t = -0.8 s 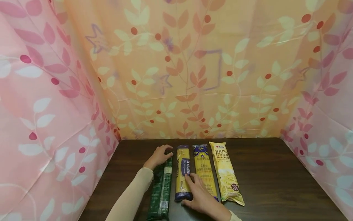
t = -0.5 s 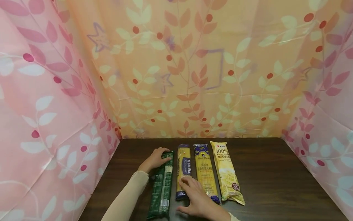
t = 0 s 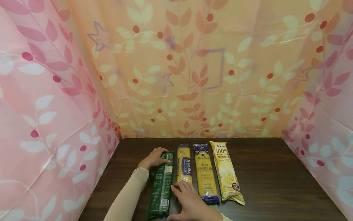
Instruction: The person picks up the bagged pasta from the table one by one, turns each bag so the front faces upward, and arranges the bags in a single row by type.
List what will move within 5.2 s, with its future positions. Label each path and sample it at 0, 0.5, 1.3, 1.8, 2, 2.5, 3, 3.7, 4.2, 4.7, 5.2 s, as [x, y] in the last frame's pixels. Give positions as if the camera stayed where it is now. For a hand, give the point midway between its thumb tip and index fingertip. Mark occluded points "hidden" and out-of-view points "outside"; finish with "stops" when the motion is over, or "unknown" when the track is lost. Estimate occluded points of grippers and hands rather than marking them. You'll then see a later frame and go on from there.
green pasta bag with red front label: [162, 184] [162, 184] [163, 185] [163, 185] [163, 185] [165, 184] [169, 180] [175, 170] [175, 168] [177, 169] [179, 170]
left hand: [169, 157] [169, 158] [169, 159] [168, 159] [168, 158] [169, 155] [169, 149] [166, 143] [167, 141] [168, 141] [170, 144]
right hand: [167, 202] [165, 203] [165, 205] [165, 203] [164, 203] [165, 201] [169, 196] [179, 184] [180, 186] [182, 183] [182, 183]

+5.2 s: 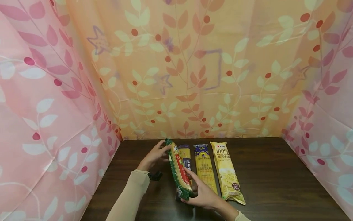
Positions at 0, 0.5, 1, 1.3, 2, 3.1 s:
green pasta bag with red front label: [179, 170] [178, 170] [175, 170] [175, 171] [168, 171] [163, 171]
right hand: [182, 183] [181, 184] [180, 184] [179, 184] [169, 185] [162, 183]

